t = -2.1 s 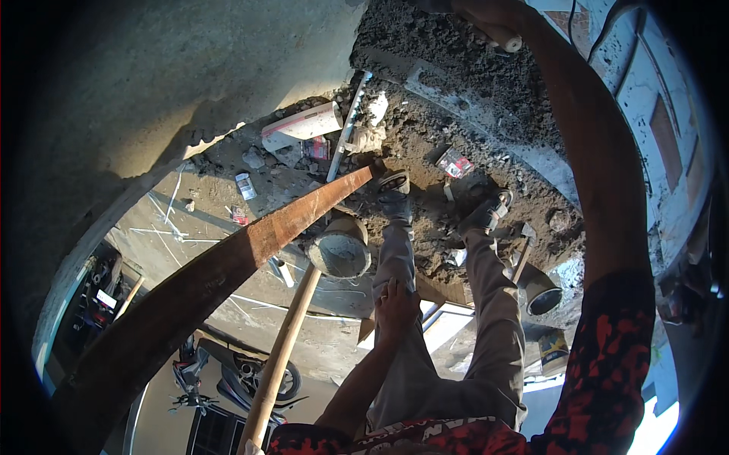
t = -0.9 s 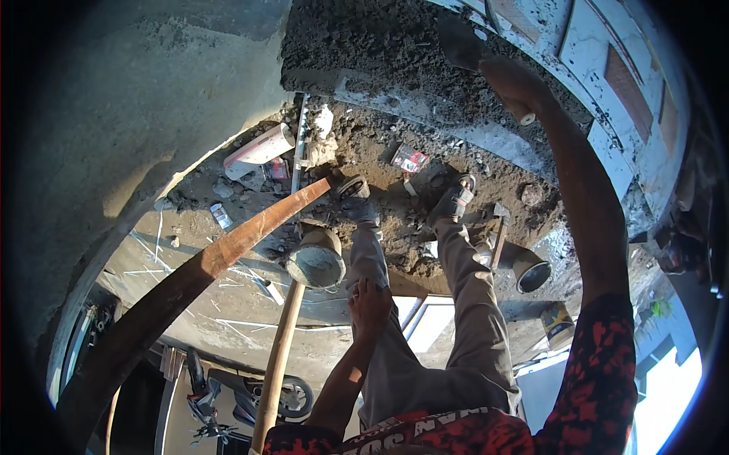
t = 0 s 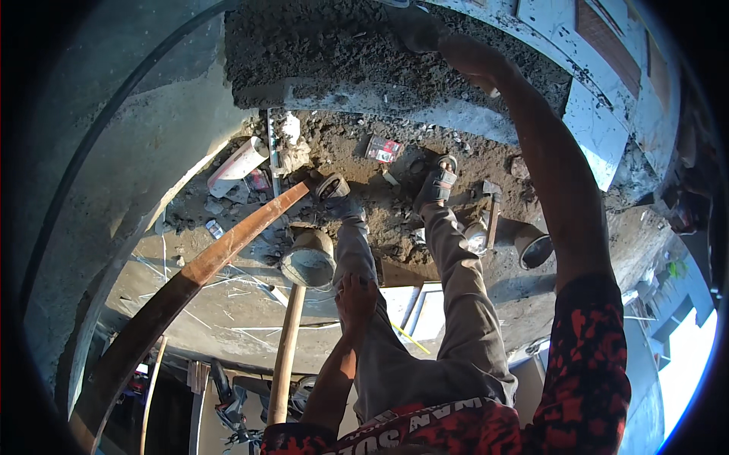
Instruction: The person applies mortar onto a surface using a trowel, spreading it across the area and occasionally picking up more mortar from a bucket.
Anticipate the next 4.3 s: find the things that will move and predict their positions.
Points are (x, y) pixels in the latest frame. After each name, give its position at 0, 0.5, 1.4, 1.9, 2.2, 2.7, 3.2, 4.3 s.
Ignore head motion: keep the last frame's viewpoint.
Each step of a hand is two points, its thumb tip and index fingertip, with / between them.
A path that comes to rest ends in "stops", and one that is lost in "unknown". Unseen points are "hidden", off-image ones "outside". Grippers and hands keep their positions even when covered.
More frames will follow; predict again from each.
pointed steel trowel with wooden handle: (421, 33) (503, 86) (490, 124) (578, 170) (512, 78) (437, 75) (394, 51) (519, 141)
left hand: (368, 284)/(353, 278) (368, 284)/(355, 278) (358, 281)/(340, 270) (355, 281)/(339, 273) (364, 281)/(348, 272) (358, 284)/(342, 275) (358, 286)/(343, 278) (359, 280)/(343, 272)
right hand: (435, 55)/(434, 56) (498, 104)/(493, 111) (497, 152)/(485, 157) (573, 198)/(567, 196) (493, 107)/(499, 105) (432, 104)/(434, 107) (369, 76)/(366, 82) (525, 176)/(519, 177)

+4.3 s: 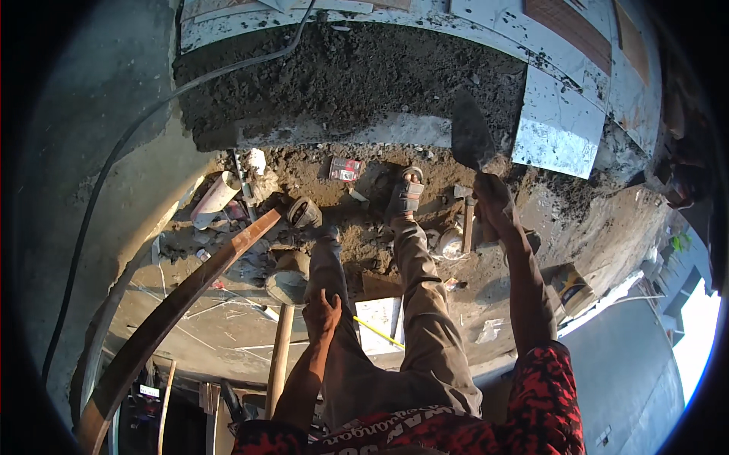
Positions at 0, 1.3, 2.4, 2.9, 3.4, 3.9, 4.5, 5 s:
pointed steel trowel with wooden handle: (473, 143) (386, 29) (302, 90) (304, 123) (599, 201) (336, 74) (286, 43) (304, 85)
right hand: (482, 179)/(478, 181) (392, 51)/(393, 41) (301, 110)/(304, 116) (325, 143)/(321, 155) (593, 217)/(587, 213) (367, 107)/(370, 93) (308, 61)/(303, 47) (321, 118)/(324, 112)

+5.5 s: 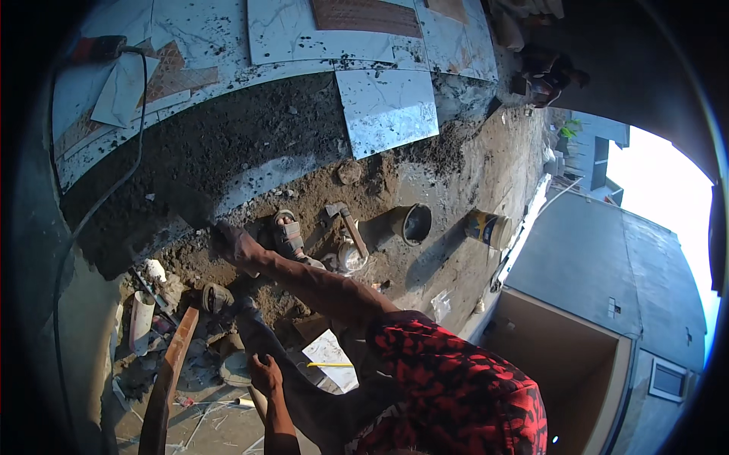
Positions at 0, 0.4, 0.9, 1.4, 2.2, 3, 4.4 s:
pointed steel trowel with wooden handle: (196, 212) (244, 252) (343, 233) (324, 217) (90, 324) (513, 201) hidden
left hand: (267, 355)/(255, 353) (264, 359)/(252, 357) (273, 382)/(262, 380) (241, 435)/(225, 436) unknown
right hand: (225, 223)/(217, 229) (283, 273)/(280, 255) (353, 263)/(352, 254) (340, 250)/(337, 237) (152, 342)/(134, 339) (474, 215)/(474, 215) unknown

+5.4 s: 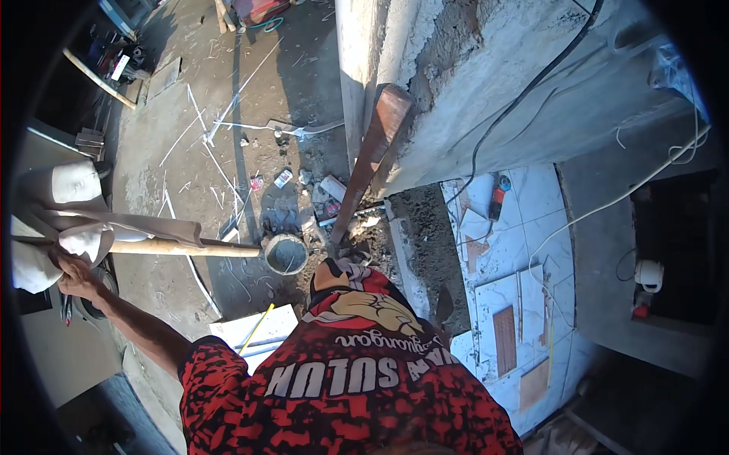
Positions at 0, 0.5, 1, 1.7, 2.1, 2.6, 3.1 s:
pointed steel trowel with wooden handle: (443, 307) (457, 303) (443, 294) (441, 288) (444, 304) (421, 367) (378, 367)
off-white cloth: (80, 233) (101, 233) (118, 229) (118, 227) (117, 212) hidden hidden
left hand: (68, 243)/(61, 242) (59, 244)/(63, 249) (77, 201)/(67, 209) (101, 194)/(85, 208) (154, 204)/(134, 219) (371, 63)/(373, 49) (504, 59)/outside
right hand: (440, 318)/(441, 319) (440, 320)/(442, 320) (429, 312)/(437, 310) (427, 304)/(431, 303) (431, 317)/(434, 316) (402, 363)/(403, 365) (356, 371)/(356, 372)

